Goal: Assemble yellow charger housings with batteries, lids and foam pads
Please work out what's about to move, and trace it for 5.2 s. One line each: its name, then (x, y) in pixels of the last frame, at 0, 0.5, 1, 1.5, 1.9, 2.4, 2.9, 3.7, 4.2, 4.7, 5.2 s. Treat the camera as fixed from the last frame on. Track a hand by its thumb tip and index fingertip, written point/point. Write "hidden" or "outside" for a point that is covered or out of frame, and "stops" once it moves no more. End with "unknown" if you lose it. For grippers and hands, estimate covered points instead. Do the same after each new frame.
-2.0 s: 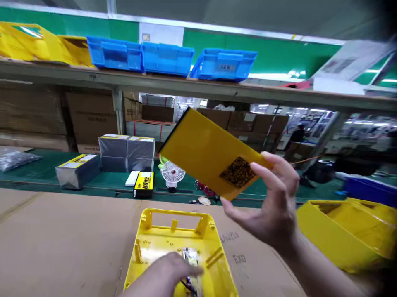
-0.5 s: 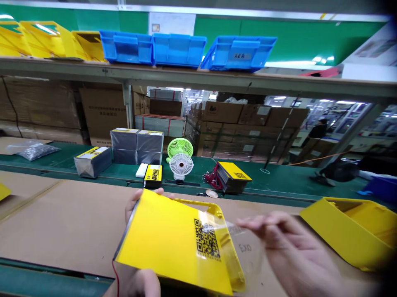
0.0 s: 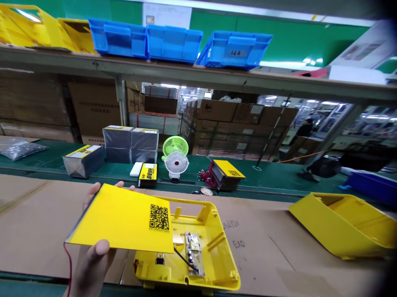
yellow charger housing: (192, 246) (192, 246) (192, 246) (192, 246) (193, 254) (194, 252) (194, 253) (198, 250) (199, 233) (194, 230) (189, 224)
yellow QR code panel with wire: (124, 219) (146, 217) (186, 193) (184, 195) (175, 208) (173, 208) (196, 209) (182, 210) (191, 192) (188, 208) (185, 210)
left hand: (98, 234)/(105, 199) (133, 224)/(130, 195) (159, 196)/(158, 188) (160, 195)/(163, 195) (164, 200)/(170, 197) (163, 198)/(165, 199) (159, 205)/(161, 203) (160, 205)/(162, 201) (153, 204)/(161, 203) (173, 218)/(167, 184) (168, 179)/(166, 182)

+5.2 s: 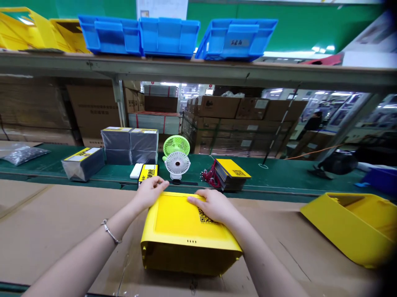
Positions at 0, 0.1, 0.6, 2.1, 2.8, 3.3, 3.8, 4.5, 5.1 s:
yellow charger housing: (188, 235) (189, 234) (190, 232) (169, 256) stops
yellow QR code panel with wire: (185, 216) (187, 215) (187, 213) (175, 227) stops
printed adhesive faceplate label: (148, 172) (148, 172) (150, 173) outside (196, 293) (187, 290) (184, 286) (189, 276) (152, 229)
white 3M backing paper: hidden hidden hidden outside (196, 293) (187, 293) outside (192, 285) (193, 253)
left hand: (166, 182)/(165, 185) (161, 175)/(161, 179) (148, 191)/(150, 180) (185, 261)/(229, 283) (190, 268)/(221, 277) (178, 244)/(208, 251) (170, 232)/(215, 253) (178, 240)/(217, 255) (128, 203)/(173, 197)
right hand: (191, 196)/(195, 200) (193, 194)/(196, 201) (195, 192)/(196, 201) (211, 232)/(210, 232) (203, 238)/(203, 236) (207, 240)/(203, 236) (212, 240)/(200, 232) (228, 248)/(223, 229) (244, 273)/(238, 277)

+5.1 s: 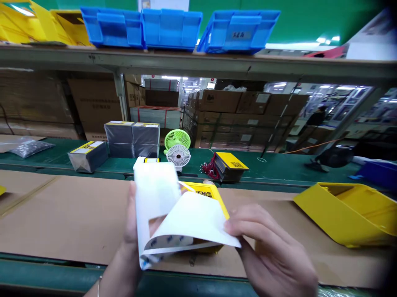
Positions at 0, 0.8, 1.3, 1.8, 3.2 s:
printed adhesive faceplate label: (158, 206) (147, 198) (185, 224) (189, 198) (190, 199)
left hand: (137, 184)/(176, 180) (120, 178)/(152, 165) (154, 194)/(177, 180) (184, 224)/(187, 186) (165, 208)/(167, 183)

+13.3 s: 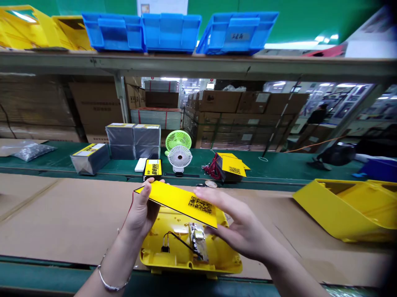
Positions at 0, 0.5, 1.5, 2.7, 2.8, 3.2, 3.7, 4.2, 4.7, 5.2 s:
yellow charger housing: hidden hidden hidden hidden hidden hidden (198, 237) (190, 217) (193, 217) (192, 215)
yellow QR code panel with wire: (180, 202) (179, 185) (174, 199) (199, 202) (199, 202) (172, 202) (186, 201) stops
left hand: (149, 184)/(155, 180) (163, 187)/(163, 183) (162, 194)/(168, 190) (163, 192)/(163, 196) (163, 193)/(163, 195) (158, 195)/(162, 195) (159, 196)/(162, 194) (158, 221)/(164, 210) (176, 190)/(171, 182) (163, 175)/(157, 166)
right hand: (207, 225)/(198, 197) (200, 184)/(195, 178) (184, 195)/(184, 196) (162, 203)/(167, 205) (165, 205)/(166, 204) (183, 210)/(171, 209) (209, 197)/(205, 195) (216, 225)/(214, 224) (200, 192)/(202, 183) (201, 180)/(200, 185)

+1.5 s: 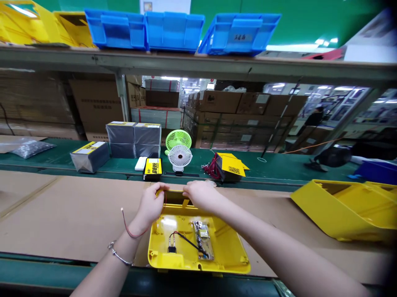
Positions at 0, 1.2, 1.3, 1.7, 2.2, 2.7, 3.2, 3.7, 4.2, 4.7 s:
yellow charger housing: hidden hidden hidden hidden (199, 234) (191, 215) (194, 215) (193, 213) (193, 213) (192, 220)
yellow QR code panel with wire: (175, 197) (200, 200) (200, 200) (173, 200) (187, 199) (190, 197) (190, 201) (190, 199) (190, 199) (200, 209)
printed adhesive faceplate label: (153, 166) (153, 166) (153, 166) (153, 166) (153, 166) (153, 166) (153, 166) (156, 163) (153, 163) (174, 174)
left hand: (163, 192)/(170, 188) (165, 190)/(164, 194) (165, 191)/(164, 193) (160, 193)/(164, 193) (160, 194)/(164, 192) (160, 218)/(166, 207) (178, 188)/(173, 180) (164, 173)/(158, 165) (148, 173)/(152, 171) (152, 160)/(143, 149)
right hand: (185, 193)/(185, 194) (163, 201)/(168, 203) (167, 203)/(167, 202) (184, 208)/(172, 207) (210, 196)/(206, 194) (217, 222)/(215, 222) (201, 190)/(202, 182) (202, 179)/(201, 184) (201, 180)/(200, 184) (200, 183)/(200, 186)

